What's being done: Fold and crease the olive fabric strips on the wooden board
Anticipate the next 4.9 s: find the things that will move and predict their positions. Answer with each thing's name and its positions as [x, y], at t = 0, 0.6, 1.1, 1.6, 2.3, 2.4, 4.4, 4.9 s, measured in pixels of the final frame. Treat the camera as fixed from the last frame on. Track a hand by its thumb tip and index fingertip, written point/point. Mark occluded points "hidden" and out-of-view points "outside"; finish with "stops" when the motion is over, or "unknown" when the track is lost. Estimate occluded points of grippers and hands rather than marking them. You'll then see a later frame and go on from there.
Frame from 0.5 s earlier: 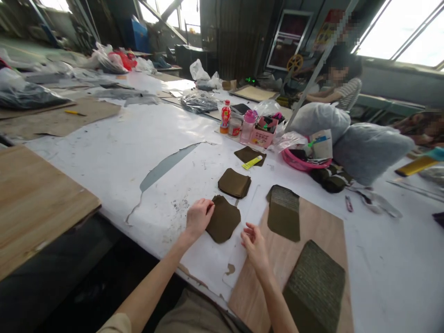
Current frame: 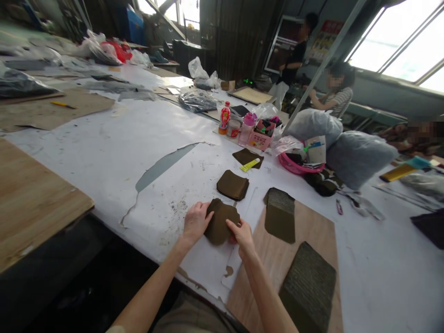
stack of olive fabric pieces: [221, 221] [216, 221] [222, 226] [221, 228] [224, 230] [224, 228] hidden hidden
left hand: [211, 212]/[209, 205] [211, 210]/[210, 203] [218, 226]/[217, 213] [218, 236]/[218, 209] [221, 236]/[219, 229] [221, 233]/[221, 226] unknown
right hand: [226, 219]/[230, 218] [224, 222]/[227, 218] [226, 230]/[233, 220] [222, 240]/[230, 231] [226, 235]/[229, 231] [227, 234]/[229, 226] unknown

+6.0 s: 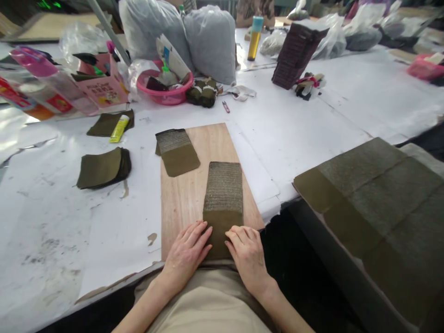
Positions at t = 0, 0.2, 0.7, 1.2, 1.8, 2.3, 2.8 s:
left hand: [209, 243]/[212, 229] [210, 248]/[213, 238] [209, 225]/[213, 220] [211, 218]/[211, 209] [211, 218]/[211, 209] [213, 219]/[221, 213] [213, 216]/[208, 216]
right hand: [229, 241]/[225, 235] [231, 242]/[227, 240] [224, 218]/[224, 214] [224, 217]/[224, 213] [223, 218]/[222, 220] [224, 219]/[222, 220] [226, 219]/[223, 223]

